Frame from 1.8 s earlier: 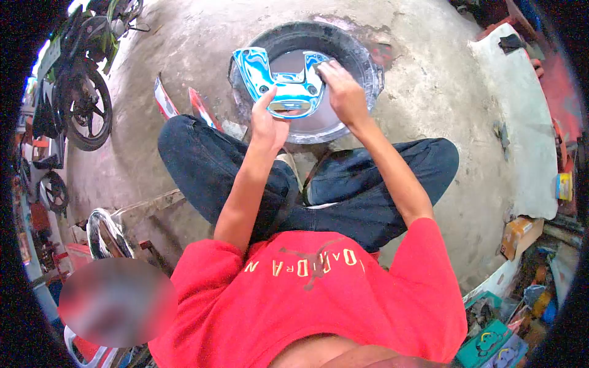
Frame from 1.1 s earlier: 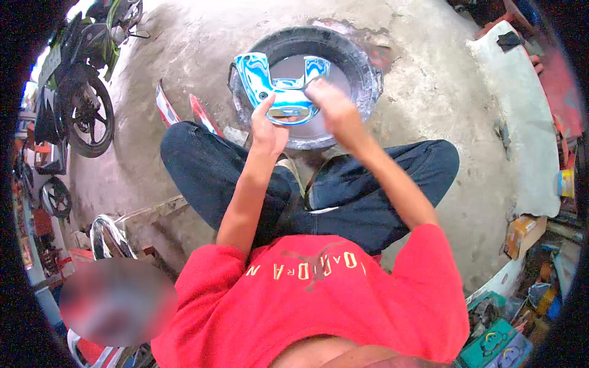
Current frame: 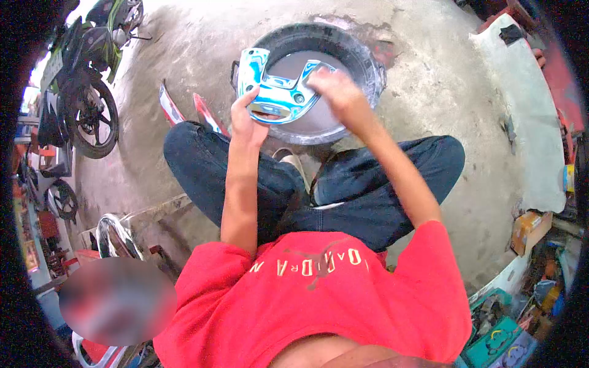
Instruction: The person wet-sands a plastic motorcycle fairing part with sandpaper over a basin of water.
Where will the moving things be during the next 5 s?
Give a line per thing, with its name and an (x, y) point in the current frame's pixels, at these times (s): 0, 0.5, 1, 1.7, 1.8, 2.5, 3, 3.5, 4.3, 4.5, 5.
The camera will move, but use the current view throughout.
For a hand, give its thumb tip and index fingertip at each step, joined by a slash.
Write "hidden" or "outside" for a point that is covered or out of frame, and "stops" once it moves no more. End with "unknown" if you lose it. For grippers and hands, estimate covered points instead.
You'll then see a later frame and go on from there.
blue and white swirl-patterned fairing part: (276, 95) (277, 95) (290, 95) (285, 94) stops
dark folded sandpaper: (315, 76) (305, 90) (321, 68) (315, 80) (302, 92) (308, 81) (306, 87) (322, 70) (305, 89) (310, 83) (318, 67)
left hand: (253, 87)/(265, 79) (256, 88)/(266, 81) (273, 94)/(278, 86) (269, 91)/(277, 83) (268, 93)/(274, 83) (268, 95)/(274, 85) (272, 94)/(276, 85) (265, 92)/(272, 84) stops
right hand: (328, 93)/(312, 82) (320, 104)/(304, 91) (328, 84)/(316, 70) (326, 96)/(311, 83) (315, 108)/(299, 96) (320, 99)/(304, 86) (315, 108)/(302, 94) (328, 86)/(317, 71) (316, 106)/(301, 93) (322, 101)/(308, 85) (326, 83)/(312, 68)

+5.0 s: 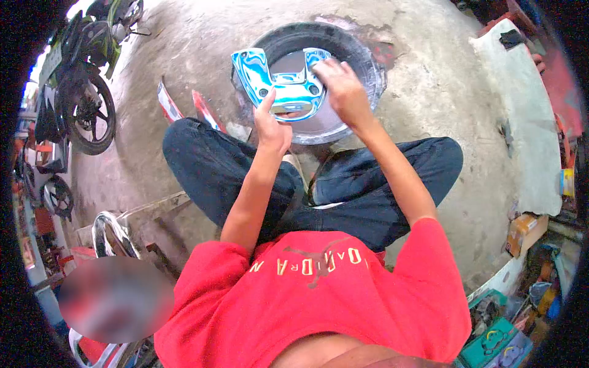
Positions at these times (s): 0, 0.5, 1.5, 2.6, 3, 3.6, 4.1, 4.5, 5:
dark folded sandpaper: (322, 66) (303, 93) (312, 86) (315, 88) (311, 84) (309, 89) (314, 81) (306, 94) (323, 74)
right hand: (329, 83)/(316, 67) (320, 106)/(305, 92) (321, 106)/(307, 90) (323, 104)/(311, 88) (319, 102)/(309, 85) (320, 105)/(307, 89) (322, 98)/(312, 82) (314, 114)/(301, 97) (328, 93)/(317, 76)

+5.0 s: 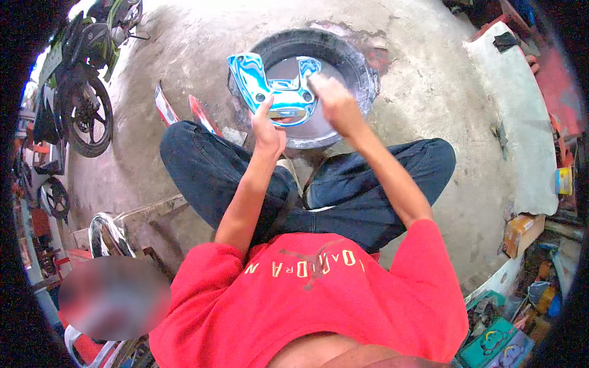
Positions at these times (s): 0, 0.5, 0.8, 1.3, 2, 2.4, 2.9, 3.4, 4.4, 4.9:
dark folded sandpaper: (317, 79) (307, 88) (301, 94) (311, 87) (306, 96) (307, 86) (305, 93) (324, 70) (318, 75) (312, 81)
right hand: (321, 97)/(310, 82) (313, 110)/(302, 92) (307, 116)/(295, 97) (320, 104)/(309, 88) (310, 119)/(297, 104) (313, 108)/(302, 92) (312, 114)/(300, 97) (324, 90)/(315, 74) (320, 93)/(312, 77) (321, 99)/(310, 82)

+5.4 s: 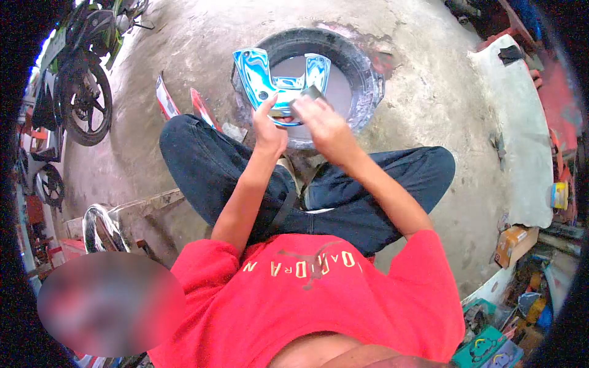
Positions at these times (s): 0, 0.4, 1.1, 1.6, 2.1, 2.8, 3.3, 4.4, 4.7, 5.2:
dark folded sandpaper: (306, 97) (309, 87) (325, 68) (297, 102) (319, 80) (303, 100) (333, 73) (304, 94) (302, 96) (318, 84)
right hand: (313, 121)/(298, 106) (317, 108)/(305, 90) (326, 84)/(318, 67) (305, 124)/(293, 107) (323, 98)/(314, 83) (305, 129)/(293, 113) (333, 91)/(322, 75) (315, 108)/(303, 93) (309, 119)/(296, 103) (324, 100)/(314, 85)

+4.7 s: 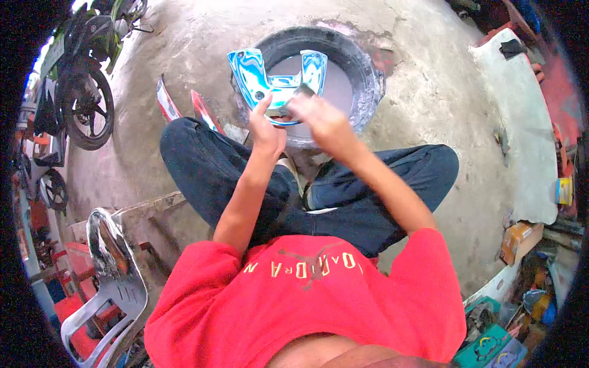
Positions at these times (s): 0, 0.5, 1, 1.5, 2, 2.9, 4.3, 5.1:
dark folded sandpaper: (301, 95) (317, 83) (317, 76) (308, 92) (329, 64) (323, 69) hidden (332, 93)
right hand: (309, 118)/(295, 103) (323, 98)/(312, 84) (321, 94)/(310, 79) (311, 116)/(298, 100) (330, 81)/(320, 65) (324, 89)/(315, 71) (325, 109)/(326, 107) (332, 88)/(332, 86)

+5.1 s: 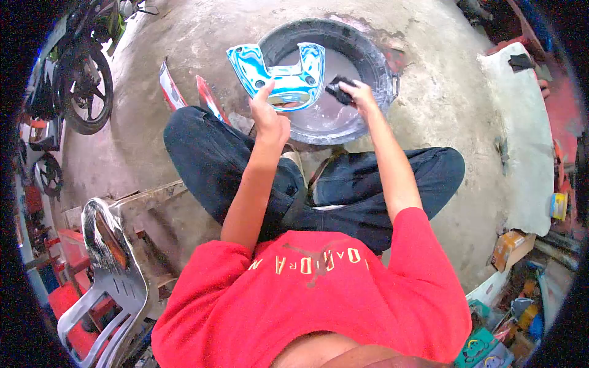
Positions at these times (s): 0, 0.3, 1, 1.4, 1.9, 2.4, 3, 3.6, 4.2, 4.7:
dark folded sandpaper: (339, 89) (359, 67) (337, 74) (323, 78) (302, 94) (320, 73) (322, 72) (323, 69) (332, 72) (301, 93)
right hand: (340, 84)/(340, 82) (358, 64)/(359, 57) (340, 67)/(337, 60) (313, 87)/(318, 74) (299, 112)/(294, 93) (327, 90)/(318, 73) (328, 86)/(321, 70) (322, 89)/(313, 73) (332, 94)/(320, 75) (311, 113)/(298, 95)

